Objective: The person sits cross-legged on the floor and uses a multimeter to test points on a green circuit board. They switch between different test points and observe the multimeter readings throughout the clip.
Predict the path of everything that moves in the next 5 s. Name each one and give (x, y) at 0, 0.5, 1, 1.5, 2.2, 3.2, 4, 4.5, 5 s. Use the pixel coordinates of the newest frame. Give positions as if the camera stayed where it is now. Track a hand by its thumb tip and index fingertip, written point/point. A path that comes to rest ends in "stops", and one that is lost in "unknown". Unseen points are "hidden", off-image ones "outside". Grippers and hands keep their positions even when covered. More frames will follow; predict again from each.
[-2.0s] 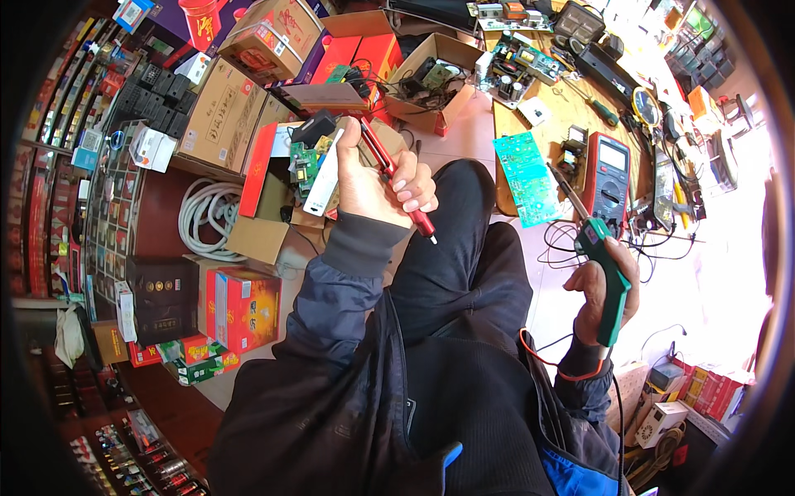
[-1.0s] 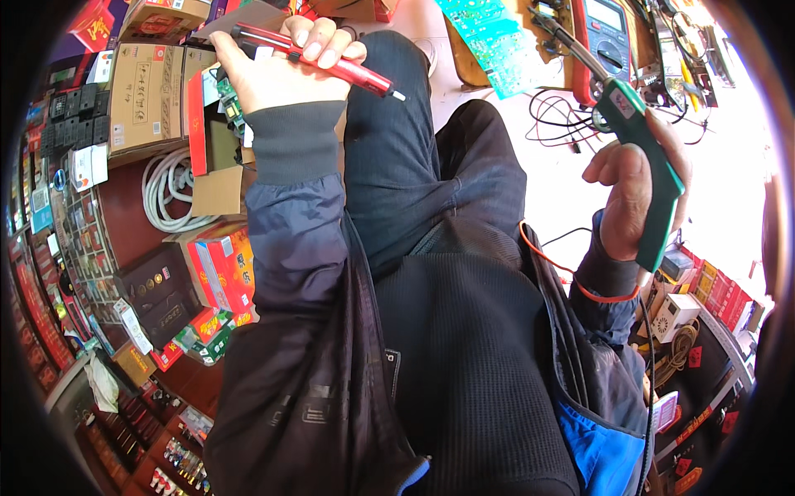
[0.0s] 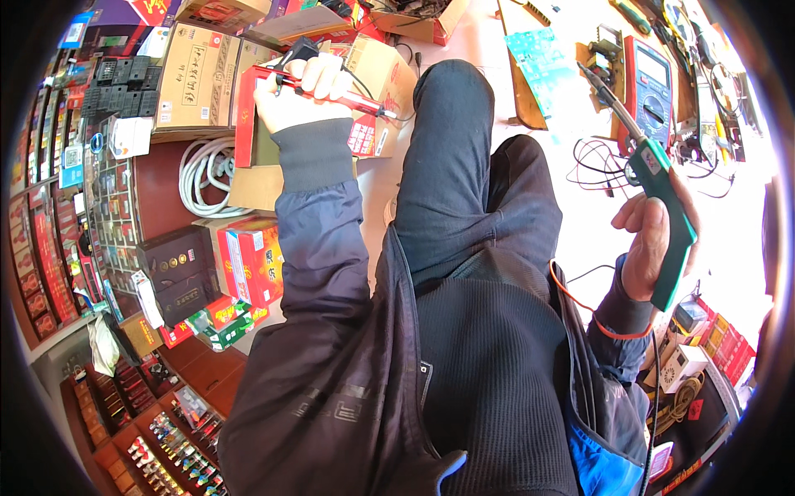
red desoldering pump: (327, 92) (318, 88) (314, 93) (311, 99) (295, 99) (317, 64) (430, 41) (441, 60) (447, 44)
green soldering gun: (655, 180) (655, 176) (654, 174) (652, 178) (654, 179) (655, 184) (662, 136) (619, 126) (615, 121)
left hand: (270, 75)/(292, 77) (253, 75)/(278, 72) (274, 79)/(282, 74) (279, 88)/(287, 83) (277, 86)/(279, 85) (290, 42)/(336, 43) (441, 26)/(452, 34) (432, 49)/(451, 51) (440, 28)/(455, 34)
right hand: (655, 202)/(665, 166) (657, 203)/(667, 161) (656, 202)/(667, 161) (654, 206)/(662, 165) (653, 207)/(666, 167) (653, 200)/(665, 166) (674, 167)/(670, 119) (618, 149)/(632, 116) (617, 137)/(626, 109)

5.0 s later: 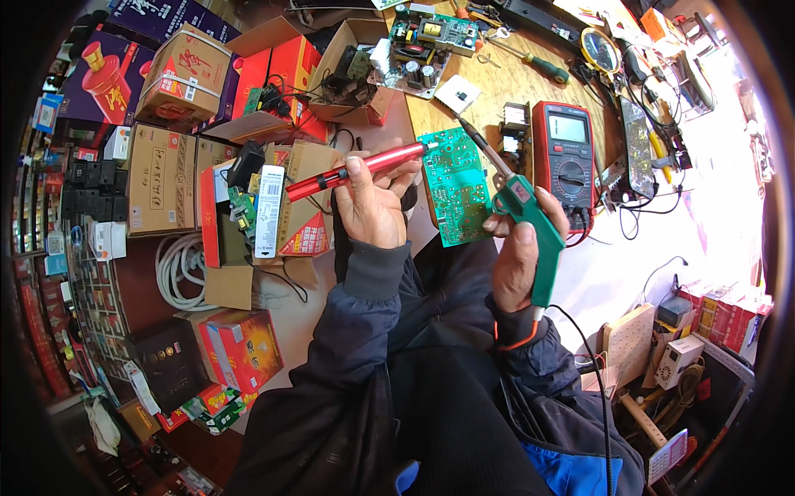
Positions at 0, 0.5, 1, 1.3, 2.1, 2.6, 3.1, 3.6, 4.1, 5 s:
green soldering gun: (524, 207) (526, 224) (524, 216) (516, 216) (512, 217) (510, 217) (509, 218) (508, 219) (511, 219) (525, 223)
left hand: (347, 159)/(366, 154) (346, 153)/(366, 150) (349, 151)/(380, 145) (355, 150)/(379, 147) (365, 154)/(389, 149) (374, 159)/(396, 149) (371, 162)/(390, 151) (374, 166)/(387, 154) (370, 165)/(388, 157) (352, 168)/(379, 161)
right hand: (525, 226)/(538, 188) (515, 240)/(529, 207) (514, 235)/(522, 203) (507, 234)/(512, 202) unknown

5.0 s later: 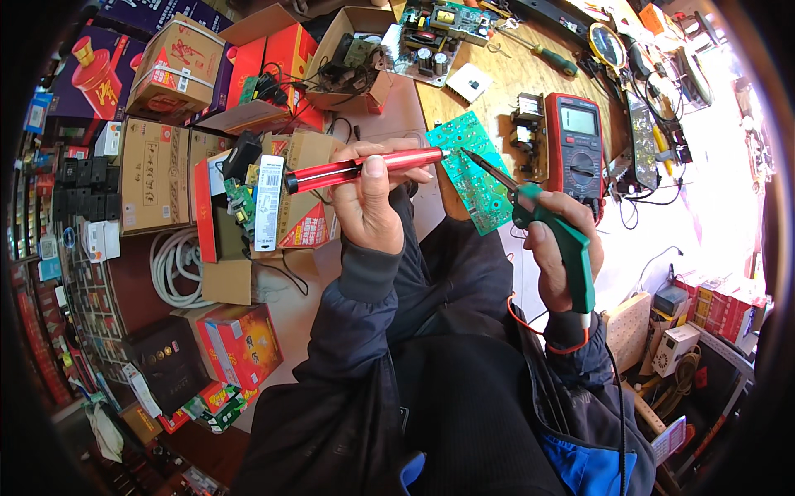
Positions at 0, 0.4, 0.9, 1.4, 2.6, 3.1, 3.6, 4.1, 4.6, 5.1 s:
red desoldering pump: (366, 167) (355, 167) (350, 175) (357, 167) (363, 187) (339, 180) (334, 191) (330, 182) (323, 183) (306, 181)
green soldering gun: (542, 213) (543, 215) (550, 224) (542, 216) (573, 225) (570, 232) (567, 236) (565, 234) (569, 232) (582, 230)
left hand: (368, 156)/(393, 149) (339, 157)/(374, 153) (336, 164)/(365, 157) (349, 154)/(377, 153) (351, 169)/(382, 165) (272, 157)/(344, 168) (250, 160)/(327, 197) (272, 156)/(329, 172) (318, 184)/(322, 165) (296, 172)/(324, 161)
right hand: (535, 229)/(544, 196) (538, 231)/(546, 198) (544, 238)/(555, 205) (536, 232)/(544, 198) (568, 238)/(578, 200) (566, 250)/(580, 213) (564, 250)/(576, 215) (559, 250)/(573, 213) (563, 252)/(576, 214) (575, 246)/(584, 206)

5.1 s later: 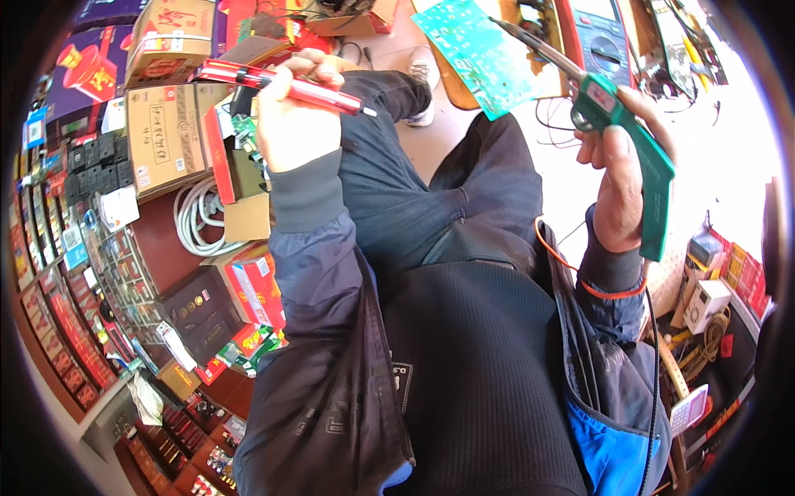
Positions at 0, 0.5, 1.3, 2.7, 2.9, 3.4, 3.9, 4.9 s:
red desoldering pump: (286, 86) (329, 60) (337, 47) (350, 79) (372, 72) (413, 57) (412, 44) (401, 45)
green soldering gun: (612, 114) (601, 114) (569, 106) (590, 99) (592, 102) (586, 101) (623, 138) (611, 135)
left hand: (273, 79)/(302, 63) (323, 54)/(344, 46) (315, 43)/(356, 30) (339, 68)/(369, 70) (373, 58)/(395, 73) (451, 60)/(449, 67) (453, 54)/(446, 56) (433, 48)/(429, 47)
right hand: (606, 132)/(612, 87) (604, 128)/(607, 88) (562, 125)/(569, 88) (588, 125)/(597, 82) (589, 127)/(598, 86) (587, 127)/(591, 87) (621, 164)/(630, 122) (604, 161)/(615, 118)

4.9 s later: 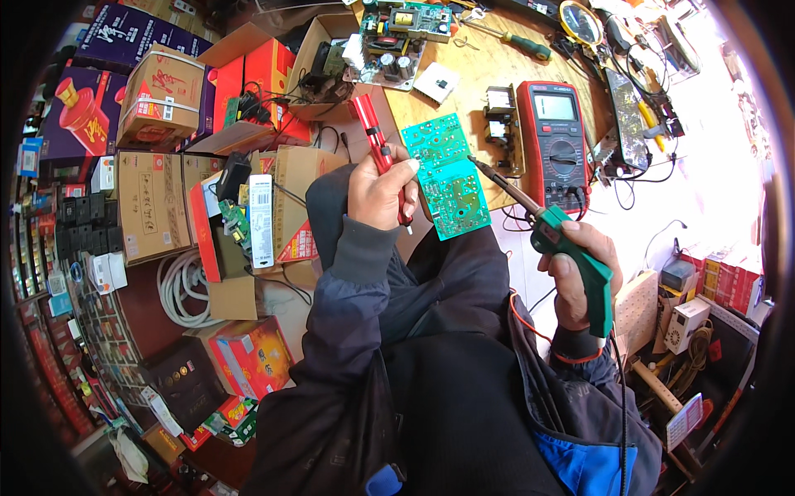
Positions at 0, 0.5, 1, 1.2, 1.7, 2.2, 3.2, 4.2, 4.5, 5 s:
red desoldering pump: (383, 159) (379, 159) (381, 158) (347, 175) (299, 228) (287, 202) (278, 214) (261, 231) (264, 238) (313, 234)
green soldering gun: (562, 239) (529, 199) (535, 202) (604, 281) (682, 392) (605, 288) (549, 212) (528, 221) (525, 223) (534, 224)
left hand: (411, 162)/(407, 160) (402, 157)/(401, 155) (402, 155)/(402, 153) (352, 157)/(367, 163) (259, 185)/(295, 194) (254, 164)/(280, 173) (237, 190)/(268, 188) (222, 212)/(248, 213) (224, 220)/(250, 218) (287, 218)/(305, 199)
right hand: (556, 262)/(565, 225) (517, 241)/(523, 205) (527, 240)/(539, 202) (557, 254)/(586, 216) (669, 322)/(694, 311) (578, 267)/(586, 250) (539, 220)/(533, 202) (524, 226)/(521, 226) (522, 232)/(531, 229) (548, 228)/(550, 222)

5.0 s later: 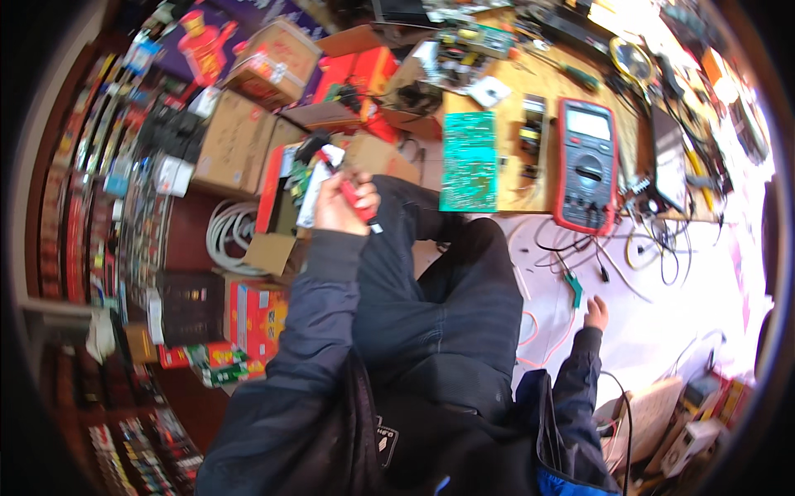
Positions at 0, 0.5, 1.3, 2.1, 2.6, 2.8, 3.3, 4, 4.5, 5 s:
red desoldering pump: (349, 191) (284, 203) (534, 74) (534, 92) stops
gray test probe with red lead: (599, 169) (599, 169) (599, 169) hidden hidden hidden (655, 214) (394, 212) (393, 156) (404, 163)
gray test probe with black lead: (599, 150) (599, 150) (599, 150) hidden hidden hidden (672, 220) (506, 202) (515, 170) (512, 184)
left hand: (334, 173)/(356, 165) (283, 186)/(295, 191) (512, 83)/(523, 69) (508, 80)/(516, 61) (386, 167)/(394, 153) (378, 197)/(384, 185) (435, 257)/(450, 235) (405, 217)/(409, 177) (397, 147)/(409, 139) (423, 153)/(423, 145)
right hand: (589, 301)/(593, 295) (574, 313)/(576, 307) (542, 322)/(546, 317) (612, 281)/(617, 271) (624, 162)/(637, 151) (627, 160)/(642, 149) (642, 267)/(680, 219) (497, 284)/(496, 217) (515, 186)/(522, 168) (495, 176)/(503, 169)

